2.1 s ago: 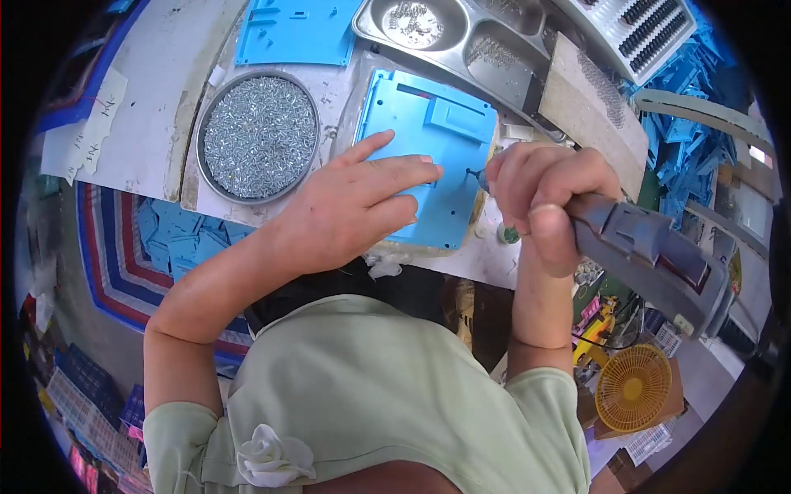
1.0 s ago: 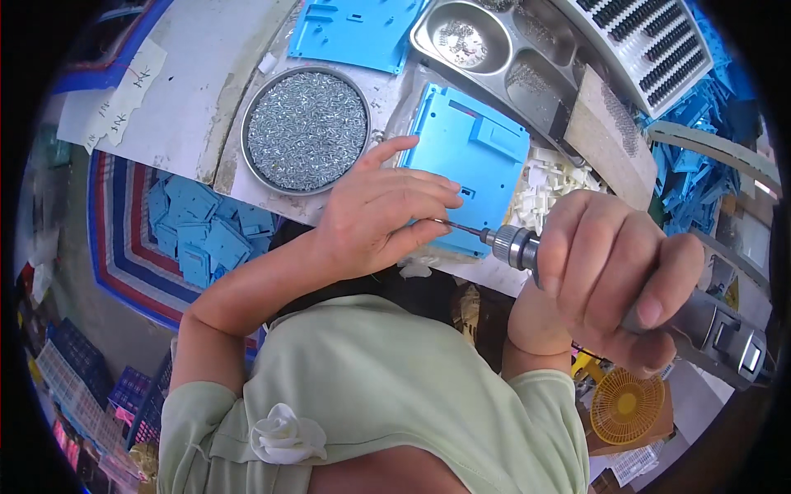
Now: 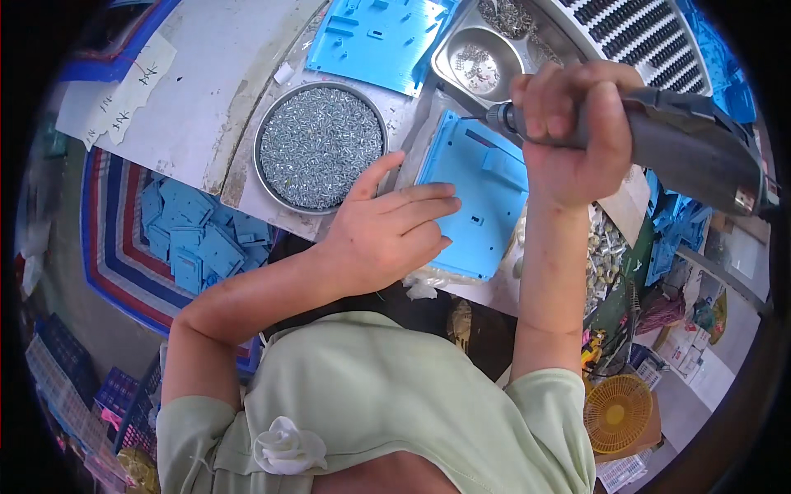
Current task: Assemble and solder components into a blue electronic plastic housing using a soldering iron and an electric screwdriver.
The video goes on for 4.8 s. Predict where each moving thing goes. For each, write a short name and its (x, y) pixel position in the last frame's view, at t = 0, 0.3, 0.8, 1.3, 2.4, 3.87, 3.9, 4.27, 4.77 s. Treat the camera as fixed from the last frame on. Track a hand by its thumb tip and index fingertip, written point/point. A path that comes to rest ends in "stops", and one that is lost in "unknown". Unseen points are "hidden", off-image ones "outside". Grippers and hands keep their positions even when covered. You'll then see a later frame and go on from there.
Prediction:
gray electric screwdriver: (649, 136) (629, 113) (633, 146) (615, 287) (574, 280) (628, 365) (644, 360) (652, 291) (622, 321)
closed blue plastic housing: (472, 198) (469, 194) (472, 199) (464, 192) (464, 192) (476, 195) (479, 193) (452, 188) (451, 186)
left hand: (436, 237)/(418, 240) (436, 238)/(417, 242) (434, 236)/(418, 241) (424, 219)/(427, 212) (326, 149)/(320, 147) (449, 227)/(477, 211) (455, 228)/(484, 211) stops
right hand: (610, 101)/(585, 78) (566, 70)/(552, 67) (546, 80)/(540, 94) (654, 299)/(612, 245) (449, 255)/(469, 221) (625, 339)/(621, 321) (636, 328)/(631, 313) (638, 253)/(634, 239) (594, 292)/(582, 281)

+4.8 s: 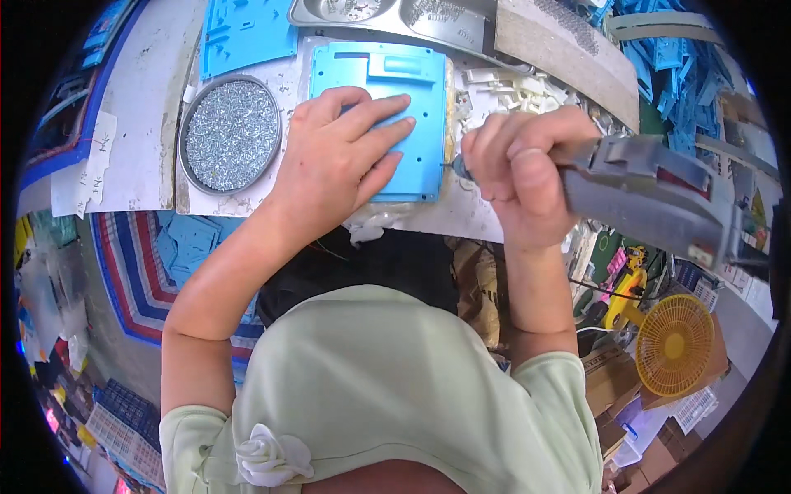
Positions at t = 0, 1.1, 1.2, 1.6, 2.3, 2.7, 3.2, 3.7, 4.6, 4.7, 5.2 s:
gray electric screwdriver: (612, 188) (660, 87) (659, 78) (676, 37) hidden hidden outside stops
open blue housing with circuit board: hidden hidden hidden hidden (392, 128) (377, 128) (374, 121) stops
left hand: (383, 157)/(407, 122) (89, 171)/(77, 178) unknown
right hand: (533, 149)/(519, 146) (616, 62)/(599, 49) (603, 52)/(588, 42) (642, 71)/(705, 67) (451, 131)/(446, 107) (425, 126)/(454, 135) (461, 210)/(444, 221) (366, 210)/(371, 170) (520, 35)/(522, 28) outside outside

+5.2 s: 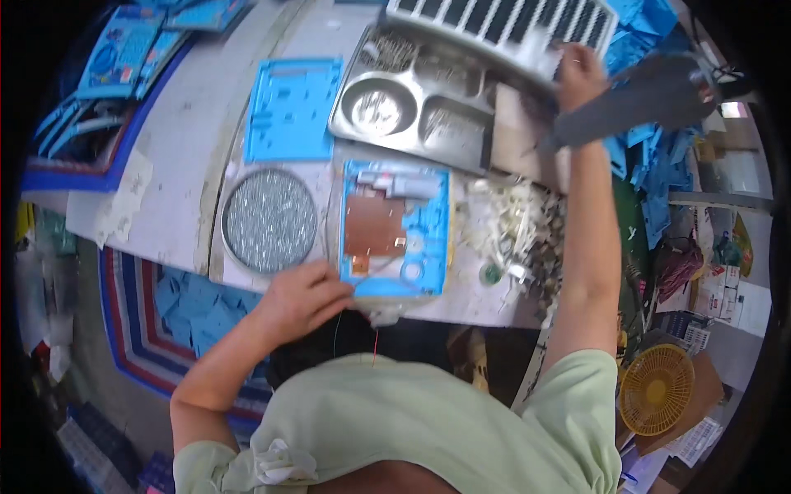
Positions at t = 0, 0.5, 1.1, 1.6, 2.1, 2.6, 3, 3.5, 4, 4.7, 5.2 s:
white plastic bracket: hidden hidden hidden (518, 236) (489, 298) (440, 310) (486, 300) (439, 256) (427, 249) (434, 251) (434, 251)
small metal motor: hidden hidden hidden hidden hidden hidden hidden hidden hidden (469, 205) (516, 279)
left hand: (345, 304)/(346, 290) (347, 297)/(352, 283) (332, 298)/(341, 286) (463, 144)/(465, 137) (429, 277)/(443, 267) (415, 307)/(421, 307) (408, 246)/(405, 238) (404, 228)/(401, 222) (408, 235)/(407, 230) (411, 232)/(410, 218) (511, 278)/(496, 283)
right hand: (558, 56)/(563, 49) (436, 264)/(432, 259) (509, 245)/(506, 232) (512, 241)/(521, 226) (475, 309)/(490, 285) (447, 317)/(451, 300) (474, 311)/(489, 288) (449, 265)/(453, 250) (432, 259)/(438, 246) (469, 217)/(483, 203) (513, 292)/(528, 280)

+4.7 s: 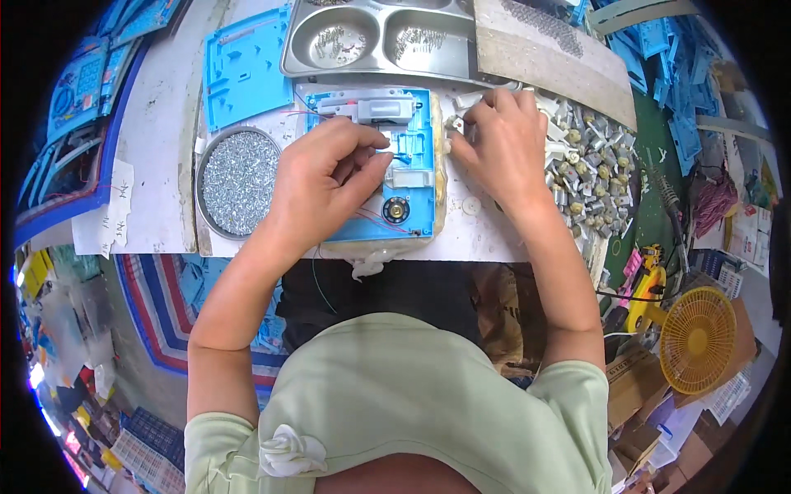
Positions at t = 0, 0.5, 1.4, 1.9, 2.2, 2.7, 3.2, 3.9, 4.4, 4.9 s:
small metal motor: (457, 123) (515, 198) (570, 224) (503, 195) (503, 193) (451, 225) (447, 230) (422, 243) (476, 150) (417, 142)
left hand: (382, 162)/(377, 147) (511, 197)/(494, 206) (542, 17)/(536, 16) (494, 175)/(506, 163) (415, 252)/(421, 240) (417, 247)/(420, 213) (419, 250)/(414, 223) (393, 245)/(394, 238) (410, 214)/(420, 179) (317, 131)/(312, 95)
right hand: (459, 136)/(473, 118) (520, 216)/(536, 198) (559, 242)/(576, 209) (519, 210)/(505, 181) (522, 207)/(504, 186) (444, 254)/(434, 201) (434, 256)/(433, 202) (427, 251)/(428, 244) (470, 171)/(479, 144) (426, 153)/(427, 132)

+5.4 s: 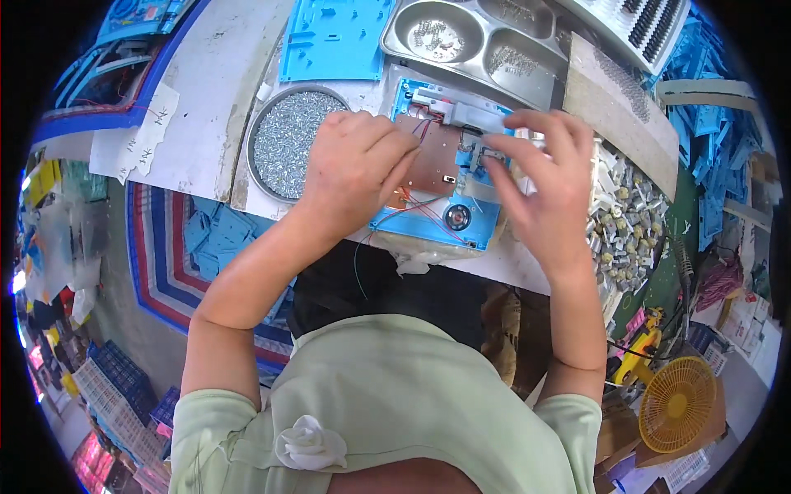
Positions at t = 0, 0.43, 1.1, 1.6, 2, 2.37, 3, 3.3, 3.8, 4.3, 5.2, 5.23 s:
black soldering iron: hidden hidden hidden hidden hidden (687, 290) (681, 346) (621, 291) (560, 254) stops
left hand: (407, 152)/(411, 144) (408, 141)/(405, 133) (421, 140)/(421, 109) (464, 163)/(488, 132) (483, 147)/(481, 144) (477, 161)/(482, 153) (480, 170)/(486, 162) stops
right hand: (496, 161)/(494, 143) (442, 133)/(442, 115) (469, 143)/(473, 132) (497, 153)/(505, 145) (498, 163)/(506, 156) (656, 301)/(664, 294) (681, 371)/(681, 361) (625, 310)/(634, 295) (542, 268)/(563, 252) stops

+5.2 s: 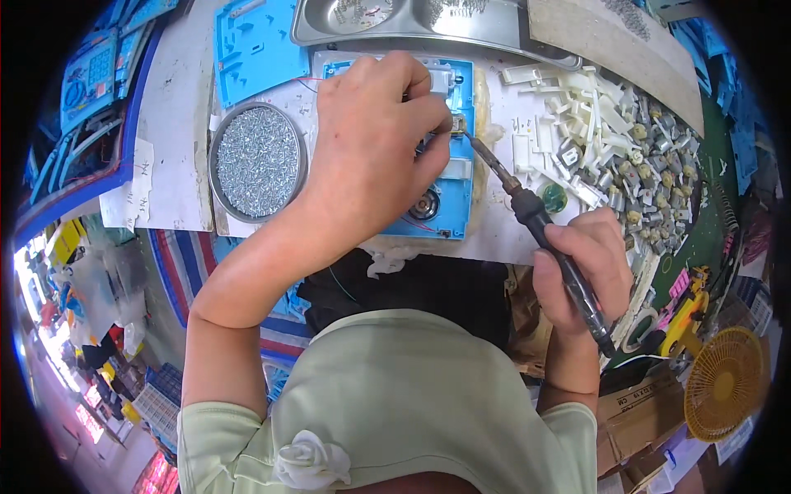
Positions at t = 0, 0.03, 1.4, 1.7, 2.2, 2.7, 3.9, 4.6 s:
black soldering iron: (544, 230) (545, 230) (548, 214) (543, 214) (550, 217) (548, 219) (524, 110) (457, 69)
left hand: (432, 138)/(434, 124) (432, 138)/(434, 124) (432, 131)/(430, 124) (430, 137)/(432, 131) (428, 138)/(433, 132) (427, 133)/(427, 129) (394, 106)/(388, 99) (405, 111)/(403, 102)
right hand: (534, 248)/(554, 224) (534, 247)/(554, 224) (532, 229)/(555, 206) (529, 228)/(551, 206) (533, 233)/(556, 211) (533, 228)/(555, 208) (500, 155)/(527, 90) (426, 98)/(430, 21)

